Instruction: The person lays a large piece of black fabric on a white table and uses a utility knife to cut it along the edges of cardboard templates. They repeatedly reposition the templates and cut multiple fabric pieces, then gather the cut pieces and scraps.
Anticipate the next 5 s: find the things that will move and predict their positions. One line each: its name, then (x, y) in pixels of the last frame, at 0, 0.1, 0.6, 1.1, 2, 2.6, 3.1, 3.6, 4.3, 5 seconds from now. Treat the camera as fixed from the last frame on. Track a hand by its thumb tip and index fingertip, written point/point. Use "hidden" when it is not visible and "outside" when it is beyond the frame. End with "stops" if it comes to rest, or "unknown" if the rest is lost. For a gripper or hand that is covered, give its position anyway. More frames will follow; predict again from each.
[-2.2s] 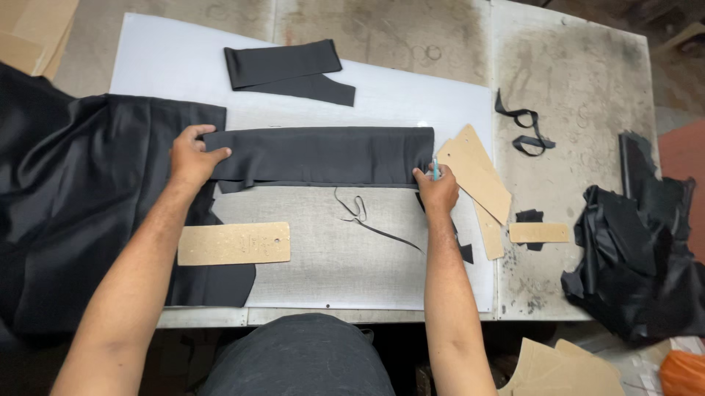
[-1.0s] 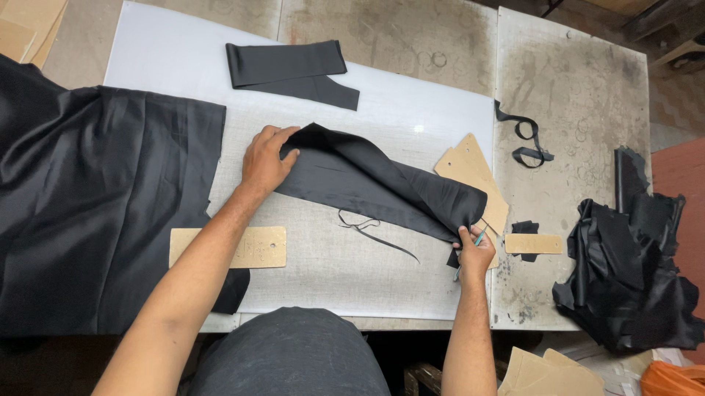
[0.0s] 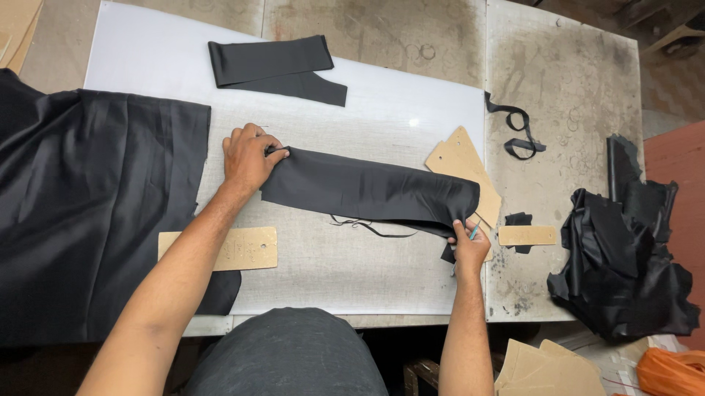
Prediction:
long folded black fabric strip: (369, 190) (367, 189) (313, 193) (341, 199) (333, 201) (330, 205) (330, 205) (330, 205) (333, 204) (334, 199)
wide rectangular cardboard template: (219, 249) (219, 249) (219, 249) (219, 249) (219, 249) (219, 249) (219, 249) (219, 249) (206, 260) (203, 260)
teal utility knife: (474, 232) (471, 233) (431, 228) (450, 235) (450, 237) (489, 222) (496, 206) (488, 213) (320, 204) (320, 210)
tapered cardboard template: (471, 174) (471, 174) (471, 174) (471, 174) (471, 174) (465, 177) (463, 178) (458, 176) stops
left hand: (286, 157)/(278, 152) (287, 145)/(279, 147) (216, 151)/(203, 154) (237, 175)/(221, 149) (280, 200)/(289, 184) (289, 213)/(293, 194) (288, 214)/(291, 196) (288, 209)/(292, 192) (214, 248)/(214, 224) (204, 268)/(198, 244)
right hand: (455, 221)/(462, 220) (453, 222)/(460, 221) (410, 224)/(424, 218) (431, 226)/(443, 222) (431, 229)/(442, 226) (476, 216)/(486, 211) (475, 210)/(497, 195) (474, 212)/(501, 200) (301, 206)/(302, 191) (299, 212)/(305, 196)

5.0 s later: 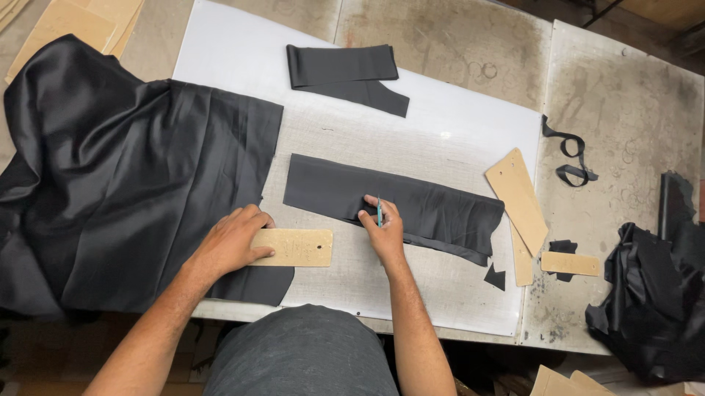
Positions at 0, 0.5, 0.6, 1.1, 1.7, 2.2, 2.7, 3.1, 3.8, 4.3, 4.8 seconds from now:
wide rectangular cardboard template: (280, 247) (315, 211) (335, 191) (337, 184) (340, 189) (336, 192) (336, 193) (335, 195) (331, 191) stops
teal utility knife: (380, 213) (384, 211) (389, 216) (392, 216) (401, 209) (399, 210) (398, 209) (398, 209) (345, 184) (305, 164) (397, 189)
left hand: (272, 255)/(268, 232) (297, 208)/(301, 192) (318, 185)/(324, 170) (309, 202)/(302, 172) (303, 209)/(299, 187) (295, 208)/(280, 168) (293, 205)/(296, 194) (294, 204)/(297, 193) (323, 229)/(318, 196) (324, 245)/(322, 200) (327, 225)/(315, 208)
right hand: (361, 213)/(367, 198) (372, 207)/(371, 195) (380, 205)/(379, 193) (381, 216)/(383, 198) (389, 205)/(389, 203) (387, 207)/(387, 208) (385, 208)/(386, 209) (384, 209)/(384, 211) (347, 193)/(343, 175) (316, 171)/(303, 160) (407, 195)/(396, 185)

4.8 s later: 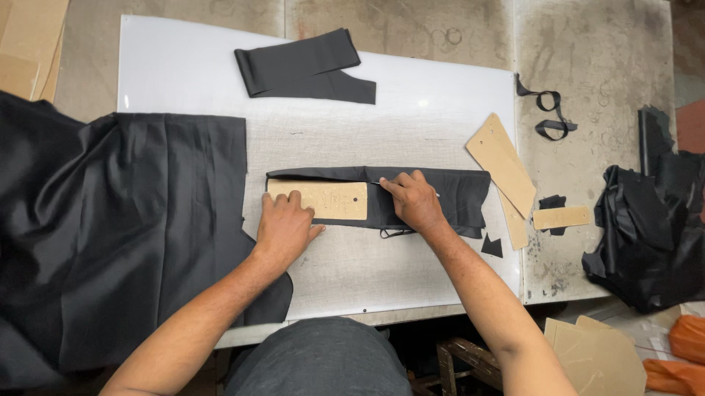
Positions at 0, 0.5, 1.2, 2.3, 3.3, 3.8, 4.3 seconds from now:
teal utility knife: (383, 184) (370, 187) (375, 192) (369, 196) (386, 260) (368, 221) (369, 218)
left hand: (318, 234)/(303, 218) (333, 194)/(354, 182) (331, 193)/(352, 179) (344, 181)/(376, 181) (276, 217)/(290, 187) (267, 215)/(277, 180) (270, 220)/(273, 185)
right hand: (394, 188)/(382, 180) (368, 196)/(372, 183) (374, 200)/(375, 186) (366, 201)/(370, 188) (377, 267)/(380, 252) (360, 222)/(361, 206) (360, 221)/(362, 207)

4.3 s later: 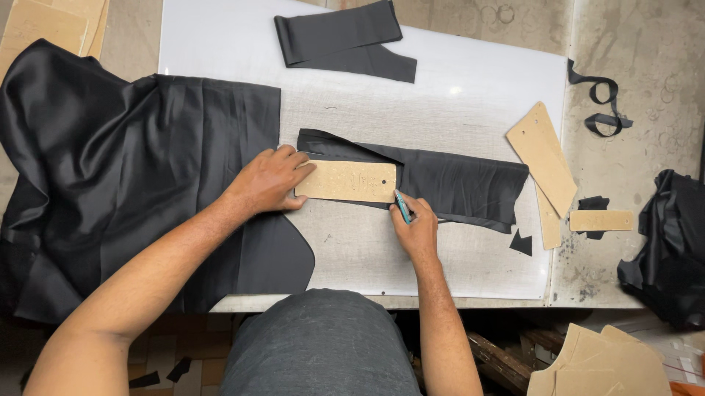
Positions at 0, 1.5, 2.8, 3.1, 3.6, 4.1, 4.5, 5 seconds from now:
long folded black fabric strip: (419, 183) (419, 183) (419, 183) (419, 183) (419, 183) (419, 183) (419, 183) (470, 206)
wide rectangular cardboard template: (346, 181) (351, 184) (383, 247) (383, 247) (381, 246) (468, 239) (550, 235) (542, 229)
teal utility knife: (403, 207) (427, 219) (460, 260) (463, 260) (438, 258) (511, 274) (555, 252) (535, 242)
small rectangular black fabric piece: hidden hidden (360, 125) (386, 45) (346, 44) stops
tangled black fabric trimming: hidden hidden (382, 211) (382, 211) (382, 211) (382, 211) (382, 211) (393, 272)
left hand: (303, 198)/(310, 163) (331, 204)/(343, 166) (365, 135)/(375, 115) (382, 16)/outside (337, 86)/(325, 64) (371, 154)/(368, 126) (386, 190)/(381, 177) (418, 250)/(407, 241)
right hand: (393, 208)/(397, 194) (417, 222)/(419, 201) (439, 247)/(446, 236) (448, 246)/(451, 236) (418, 255)/(430, 233) (493, 263)/(490, 264) (539, 240)/(540, 240) (511, 237)/(516, 246)

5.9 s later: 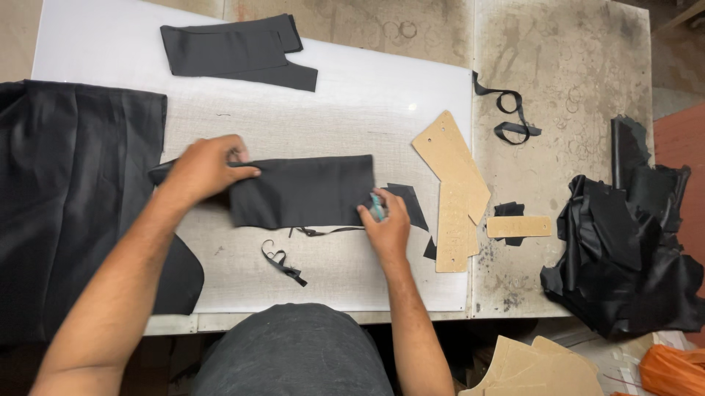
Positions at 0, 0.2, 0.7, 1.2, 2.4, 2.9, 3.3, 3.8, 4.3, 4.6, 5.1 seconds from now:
long folded black fabric strip: (297, 191) (255, 190) (224, 186) (210, 167) (196, 164) (184, 163) (184, 163) (196, 162) (196, 154) stops
wide rectangular cardboard template: (454, 227) (454, 227) (454, 227) (454, 227) (455, 229) (288, 194) (293, 199) (318, 191) (312, 168) (299, 177) (386, 167)
teal utility knife: (377, 206) (344, 197) (319, 190) (320, 178) (473, 254) (321, 222) (330, 229) (346, 234) (344, 209) (326, 210) (404, 219)
left hand: (257, 175)/(239, 162) (200, 176)/(190, 153) (197, 167)/(188, 159) (201, 149)/(202, 139) (285, 186)/(291, 163) (242, 132)/(247, 109) (270, 176)/(279, 152) (270, 192)/(275, 147) (275, 225)/(291, 185) (265, 200)/(267, 196) (269, 165)/(276, 155)
right hand: (361, 207)/(375, 190) (333, 201)/(343, 184) (301, 193)/(313, 200) (299, 182)/(324, 161) (453, 248)/(473, 250) (302, 213)/(305, 207) (312, 216)/(318, 208) (334, 223)/(339, 214) (328, 197)/(333, 188) (316, 202)/(321, 196) (396, 200)/(403, 193)

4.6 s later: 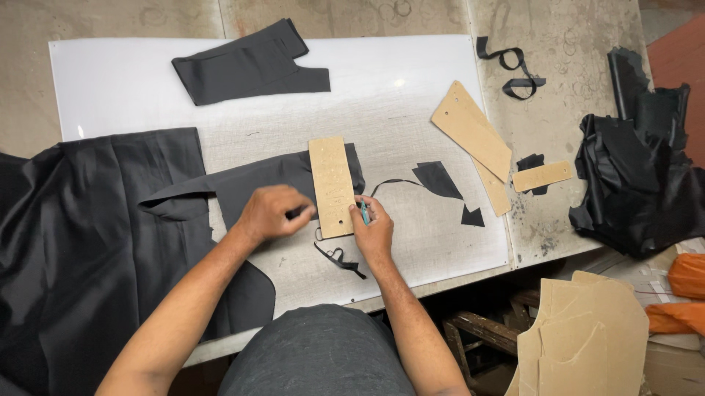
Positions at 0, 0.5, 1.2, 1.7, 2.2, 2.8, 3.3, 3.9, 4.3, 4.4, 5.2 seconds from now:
wide rectangular cardboard template: (333, 187) (415, 161) (404, 163) (404, 163) (409, 168) (333, 196) stops
teal utility knife: (365, 213) (440, 206) (339, 231) (429, 282) (428, 202) (374, 224) (375, 236) (373, 238) (349, 170) (351, 162) (422, 251)
tangled black fabric trimming: (339, 260) (339, 260) (332, 260) (376, 264) stops
left hand: (306, 215)/(304, 210) (302, 182)/(308, 171) (313, 200)/(315, 172) (316, 202)/(317, 170) (315, 210)/(320, 174) (304, 194)/(308, 147) (312, 199)/(312, 154) (328, 210)/(315, 161) (329, 211)/(319, 160) (330, 220)/(323, 162) (331, 219)/(329, 157)
right hand: (354, 208)/(356, 200) (429, 190)/(434, 182) (319, 243)/(335, 216) (419, 304)/(430, 288) (397, 202)/(432, 192) (358, 215)/(355, 216) (363, 237)/(363, 223) (359, 239)/(360, 222) (349, 182)/(351, 162) (348, 169)/(350, 151) (418, 255)/(422, 236)

